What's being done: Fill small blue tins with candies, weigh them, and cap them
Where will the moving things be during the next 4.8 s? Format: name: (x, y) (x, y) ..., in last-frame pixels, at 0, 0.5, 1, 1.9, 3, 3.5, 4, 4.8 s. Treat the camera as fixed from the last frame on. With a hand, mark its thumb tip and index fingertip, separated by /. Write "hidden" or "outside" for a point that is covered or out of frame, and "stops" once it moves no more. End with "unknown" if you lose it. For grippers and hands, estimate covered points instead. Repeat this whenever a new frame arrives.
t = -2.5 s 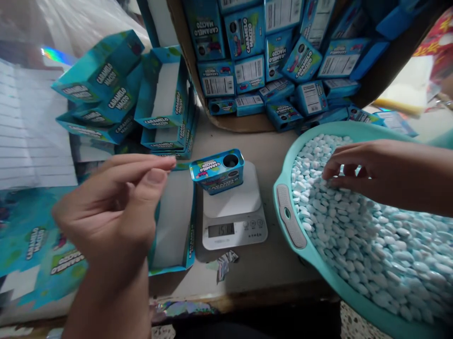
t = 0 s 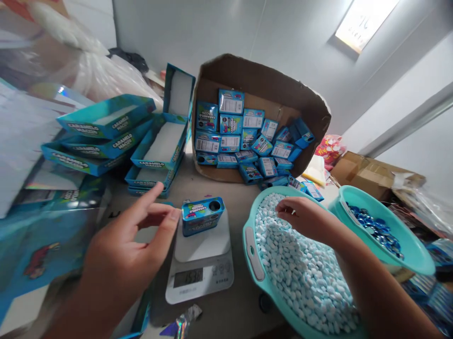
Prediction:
small blue candy tin: (202, 216) (198, 219) (195, 218) (200, 216) (206, 223) (275, 213) (199, 218) (200, 216)
left hand: (176, 212)/(167, 183) (182, 219)/(189, 199) (196, 227)/(191, 200) (186, 218)/(172, 179) (210, 233)/(207, 210) (260, 217)/(274, 201) (205, 231)/(190, 205) (157, 195)/(167, 194)
right hand: (279, 213)/(278, 218) (231, 191)/(231, 193) (213, 206)/(210, 209) (268, 227)/(264, 218) (263, 225)/(266, 232) (280, 184)/(270, 201) (266, 224)/(262, 217) (273, 231)/(272, 235)

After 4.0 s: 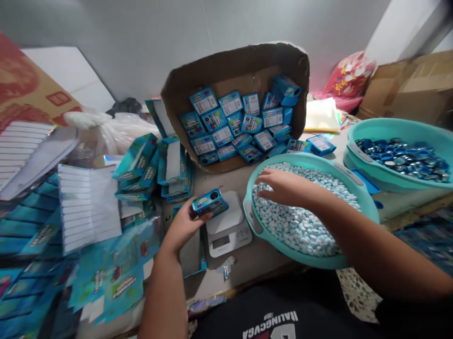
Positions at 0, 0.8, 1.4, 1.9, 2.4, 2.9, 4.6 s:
small blue candy tin: (210, 204) (210, 203) (208, 201) (178, 201) (175, 202) (182, 207) (189, 210)
left hand: (214, 211)/(204, 197) (174, 200)/(183, 196) (206, 205)/(201, 184) (182, 203)/(181, 189) (181, 205)/(180, 191) (185, 211)/(187, 194) (192, 226)/(188, 206)
right hand: (259, 194)/(257, 188) (268, 196)/(268, 200) (268, 198)/(267, 201) (267, 201)/(265, 201) (268, 201)/(265, 201) (267, 201)/(265, 200) (252, 210)/(251, 203)

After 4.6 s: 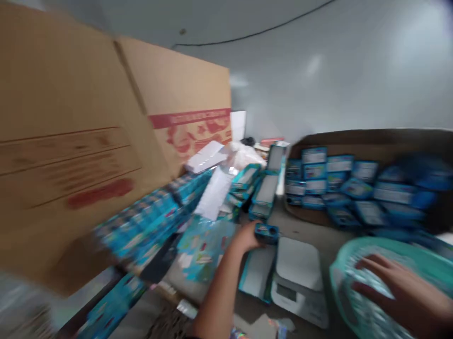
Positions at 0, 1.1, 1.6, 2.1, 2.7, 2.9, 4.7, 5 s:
small blue candy tin: hidden hidden hidden hidden hidden (316, 178) (412, 253) (393, 245)
left hand: (264, 250)/(267, 229) (274, 241)/(268, 229) unknown
right hand: (345, 280)/(344, 272) outside (427, 322)/(412, 279) (411, 324)/(380, 291) (386, 298)/(367, 266) (415, 286)/(400, 261) (441, 264)/(436, 267) unknown

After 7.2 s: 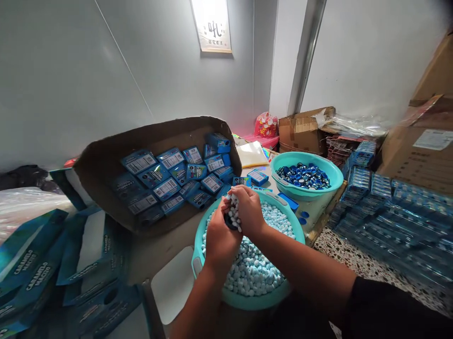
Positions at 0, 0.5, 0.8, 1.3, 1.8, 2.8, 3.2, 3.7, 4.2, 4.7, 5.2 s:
small blue candy tin: (229, 218) (226, 220) (226, 220) (223, 222) (224, 221) (224, 218) (221, 228) (223, 218) (169, 231) (228, 201) (236, 218)
handful of pale blue candies: (234, 209) (230, 211) (227, 213) (222, 216) hidden hidden hidden hidden hidden hidden hidden
left hand: (240, 216)/(232, 198) (243, 220)/(234, 202) (241, 222)/(237, 207) (238, 221)/(234, 211) (235, 223)/(225, 200) (234, 221)/(224, 202) (234, 227)/(241, 210) (234, 224)/(230, 205) (180, 230)/(161, 211) (237, 207)/(225, 192) (242, 220)/(241, 206)
right hand: (232, 188)/(230, 193) (226, 194)/(225, 200) (222, 198)/(218, 205) (220, 190)/(215, 211) (217, 189)/(208, 203) (230, 210)/(224, 214) (225, 213)/(221, 216) (229, 208)/(225, 207) (229, 269)/(222, 234) (239, 244)/(231, 239) (230, 180)/(232, 184)

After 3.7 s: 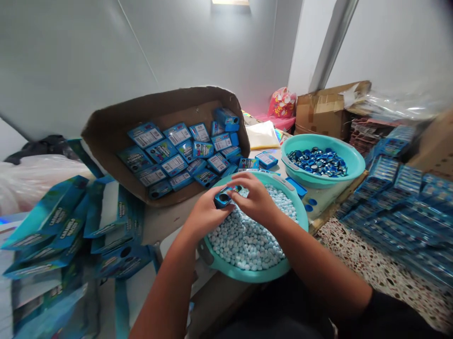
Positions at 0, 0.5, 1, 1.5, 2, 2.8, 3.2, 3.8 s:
small blue candy tin: (225, 197) (170, 204) (231, 181) (238, 198) (236, 198) stops
handful of pale blue candies: hidden hidden hidden (237, 177) (235, 183) (236, 186) stops
left hand: (235, 204)/(233, 185) (180, 204)/(162, 185) (239, 187)/(229, 172) (244, 201)/(244, 187) (246, 201)/(244, 194) (244, 202)/(243, 199) stops
right hand: (231, 188)/(227, 186) (227, 244)/(224, 212) (240, 224)/(232, 218) (232, 158)/(235, 163) (231, 162)/(235, 169) (231, 166)/(235, 174) (232, 168)/(238, 174) (232, 170)/(237, 177)

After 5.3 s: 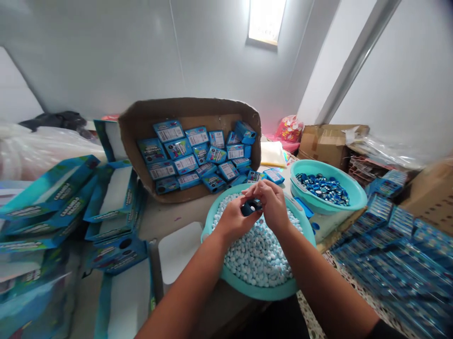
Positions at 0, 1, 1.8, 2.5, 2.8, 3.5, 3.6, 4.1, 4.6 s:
small blue candy tin: (249, 207) (246, 202) (239, 191) (175, 242) (170, 245) (170, 245) (170, 245) (172, 232) (232, 195)
left hand: (262, 212)/(261, 204) (257, 207)/(253, 193) (245, 195)/(233, 181) (176, 242)/(162, 246) (149, 243)/(150, 238) (134, 246)/(139, 243) (127, 249)/(133, 245) (180, 237)/(172, 225) (228, 203)/(239, 192)
right hand: (258, 182)/(255, 196) (252, 190)/(252, 197) (255, 184)/(253, 187) (219, 240)/(216, 230) (220, 234)/(221, 228) (234, 219)/(234, 215) (232, 217)/(231, 211) (203, 203)/(207, 214) unknown

